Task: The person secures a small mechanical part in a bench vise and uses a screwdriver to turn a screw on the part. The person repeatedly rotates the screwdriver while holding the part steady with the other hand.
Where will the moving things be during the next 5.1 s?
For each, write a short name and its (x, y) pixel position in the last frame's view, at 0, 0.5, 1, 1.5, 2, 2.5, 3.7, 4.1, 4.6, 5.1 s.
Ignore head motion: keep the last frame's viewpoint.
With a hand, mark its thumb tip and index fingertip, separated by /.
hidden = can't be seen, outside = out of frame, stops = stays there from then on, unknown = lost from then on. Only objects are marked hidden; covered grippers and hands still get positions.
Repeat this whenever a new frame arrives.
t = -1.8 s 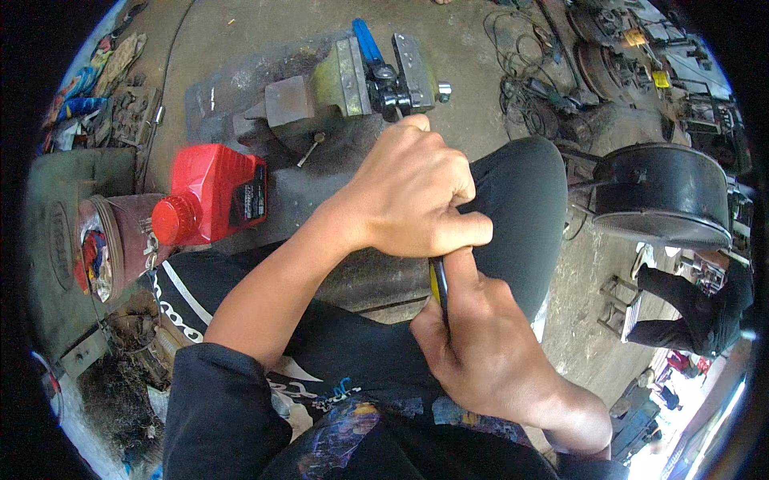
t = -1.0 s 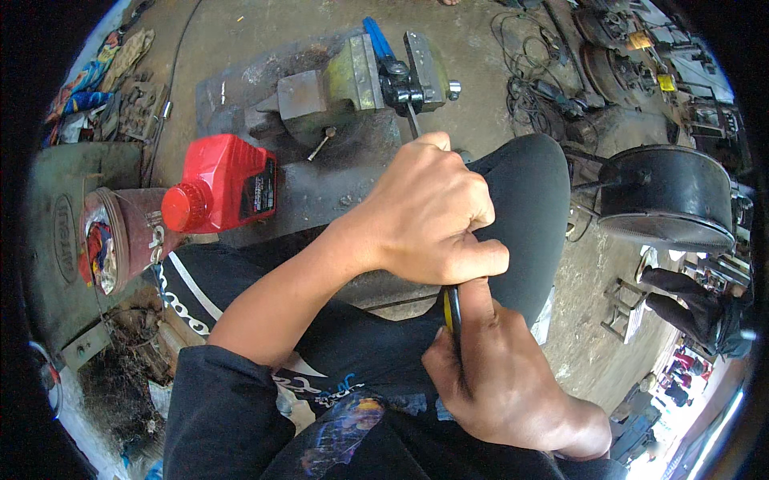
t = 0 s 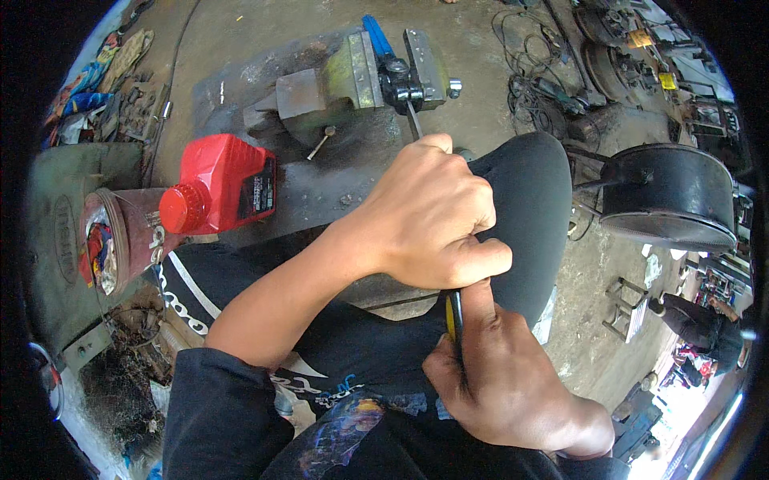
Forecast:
metal file with black and yellow handle: (443, 247) (440, 223) (438, 244) (438, 228) (444, 227) (453, 240) (444, 224) (447, 244) (453, 297) (450, 284)
left hand: (469, 253)/(435, 235) (488, 218)/(448, 207) (477, 252)/(439, 232) (486, 232)/(450, 218) (493, 221)/(449, 209) (496, 234)/(451, 220) (489, 236)/(444, 221) (477, 247)/(442, 227) (495, 315)/(451, 307) (413, 188)/(398, 159)
right hand: (438, 349)/(471, 293) (431, 311)/(470, 264) (424, 347)/(451, 252) (428, 339)/(469, 264) (432, 344)/(468, 244) (444, 343)/(471, 243) (435, 359)/(468, 268) (430, 346)/(466, 260) (464, 380)/(476, 311) (495, 340)/(494, 312)

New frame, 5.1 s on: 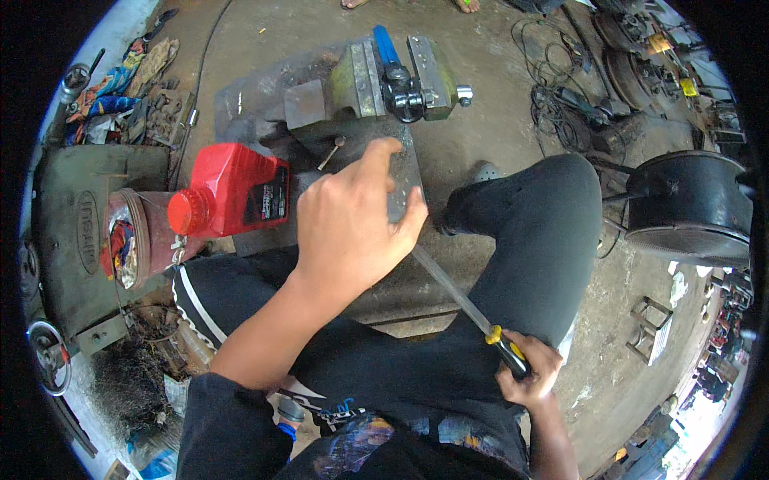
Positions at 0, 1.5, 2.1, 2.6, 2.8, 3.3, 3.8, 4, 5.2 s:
metal file with black and yellow handle: (463, 301) (489, 356) (505, 335) (493, 255) (467, 259) (459, 252) (444, 244) (409, 229) (414, 156)
left hand: (419, 201)/(404, 170) (423, 212)/(403, 131) (421, 244)/(404, 235) (473, 215)/(472, 206) (453, 185)/(460, 189) (433, 165)/(448, 170) (427, 184)/(448, 197) (430, 182)/(445, 199) (419, 147)/(435, 167)
right hand: (506, 363)/(507, 333) (505, 377)/(516, 360) (508, 372)/(524, 352) (486, 350)/(509, 313) (464, 361)/(492, 311) (458, 363)/(449, 335) (423, 361)/(425, 338) (464, 366)/(485, 329) (478, 327)/(500, 312)

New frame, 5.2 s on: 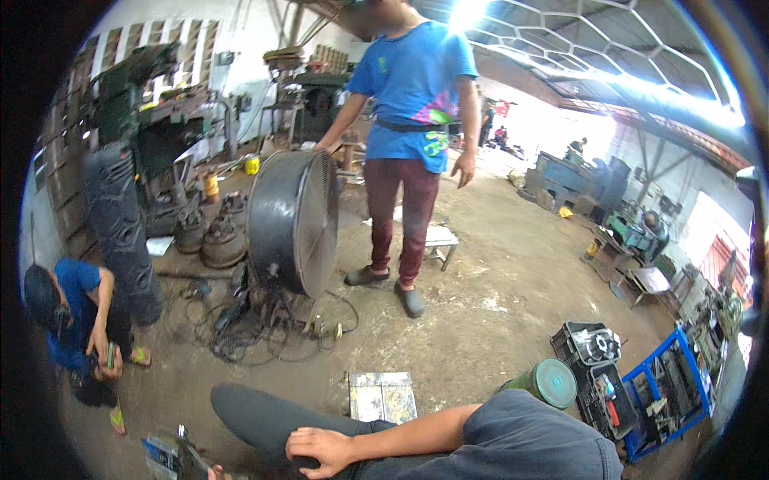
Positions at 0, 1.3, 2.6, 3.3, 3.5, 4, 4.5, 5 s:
left hand: (202, 465)/(216, 462) (200, 458)/(215, 471) (231, 475)/outside (219, 469)/outside (228, 471)/outside (219, 472)/(223, 479) (224, 474)/outside (223, 469)/(227, 478)
right hand: (305, 472)/(294, 458) outside outside outside outside outside outside outside

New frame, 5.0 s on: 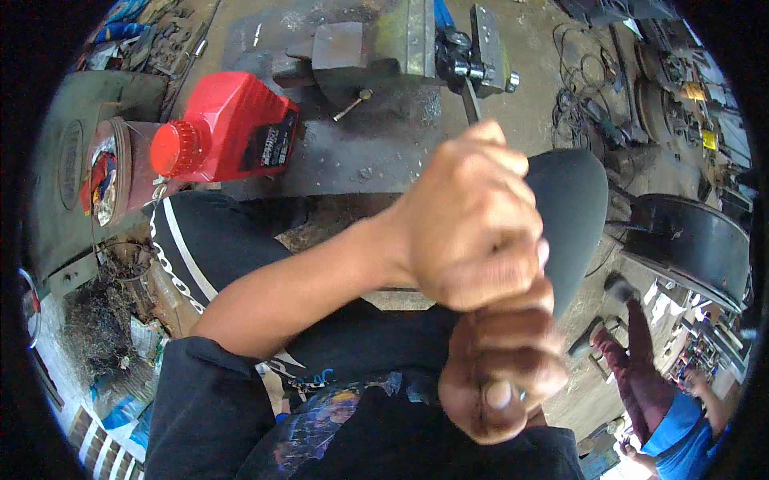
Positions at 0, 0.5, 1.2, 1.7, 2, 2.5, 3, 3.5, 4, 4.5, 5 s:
metal file with black and yellow handle: (490, 216) (492, 219) (491, 234) (494, 227) (489, 230) (480, 215) (471, 215) (476, 233) (483, 239) (490, 210) (485, 219)
left hand: (523, 275)/(486, 254) (530, 274)/(480, 251) (522, 288)/(481, 257) (517, 270)/(477, 249) (511, 273)/(470, 249) (497, 268)/(458, 236) (491, 275)/(453, 237) (493, 284)/(455, 246) (503, 284)/(464, 255) (515, 269)/(481, 247) (509, 268)/(472, 245)
right hand: (477, 413)/(474, 379) (488, 409)/(476, 381) (485, 426)/(471, 395) (470, 415)/(468, 382) (462, 414)/(456, 384) (432, 390)/(435, 363) (431, 397)/(434, 372) (450, 410)/(451, 383) (460, 407)/(451, 384) (470, 401)/(467, 377) (445, 411)/(449, 381)

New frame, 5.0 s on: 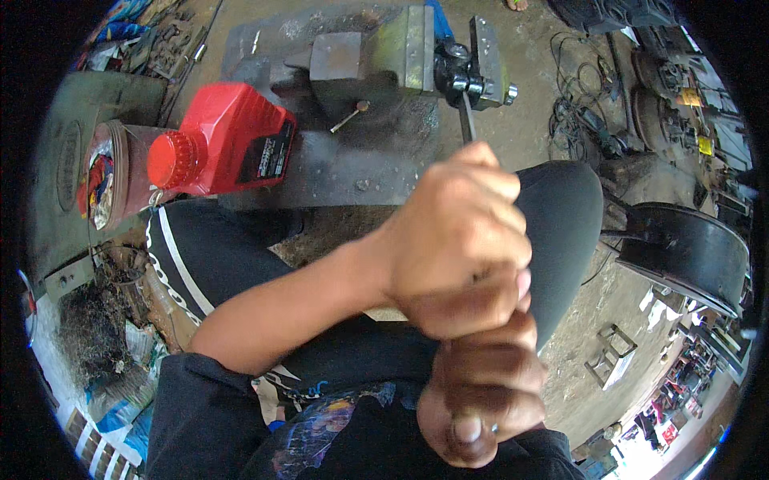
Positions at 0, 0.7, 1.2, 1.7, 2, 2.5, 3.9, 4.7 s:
metal file with black and yellow handle: (482, 238) (485, 227) (487, 221) (484, 240) (483, 229) (485, 242) (479, 254) (488, 226)
left hand: (506, 285)/(469, 262) (509, 291)/(470, 264) (509, 288)/(470, 268) (506, 295)/(466, 276) (506, 294)/(466, 270) (499, 287)/(465, 267) (492, 305)/(463, 280) (504, 286)/(472, 263)
right hand: (442, 427)/(445, 396) (461, 415)/(445, 389) (469, 415)/(448, 390) (451, 434)/(445, 402) (461, 434)/(454, 401) (451, 437)/(448, 404) (456, 433)/(435, 401) (466, 397)/(454, 380)

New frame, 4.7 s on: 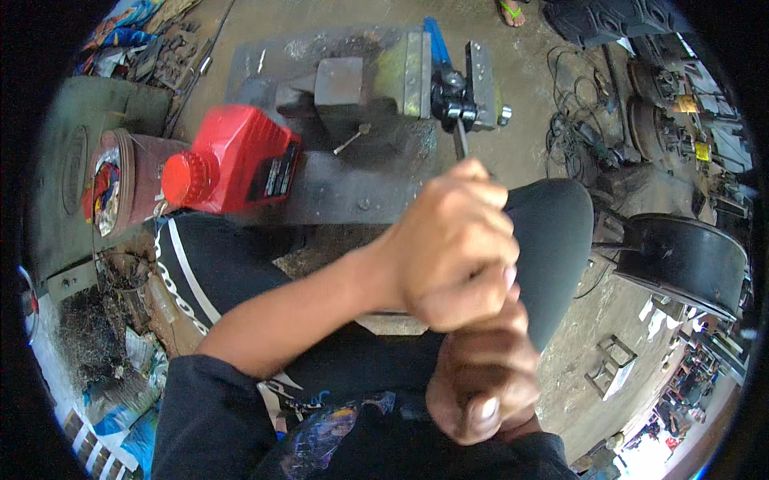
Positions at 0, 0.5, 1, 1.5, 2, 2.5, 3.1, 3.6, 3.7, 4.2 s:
metal file with black and yellow handle: (479, 245) (477, 244) (473, 319) (501, 327) (472, 303) (464, 285) hidden hidden hidden hidden
left hand: (495, 300)/(465, 279) (497, 290)/(460, 274) (496, 351)/(463, 335) (447, 217)/(435, 198) (457, 195)/(445, 129) (430, 280)/(409, 266) (429, 266)/(412, 258) (435, 263)/(414, 252) (436, 263)/(416, 251) (443, 262)/(426, 251)
right hand: (459, 402)/(448, 387) (466, 407)/(449, 387) (471, 470)/(456, 425) (484, 416)/(495, 401) (462, 352)/(472, 352) (456, 333)/(470, 332) (408, 315)/(409, 285) (394, 329)/(404, 306) (393, 330)/(405, 307) (390, 323)/(403, 307)

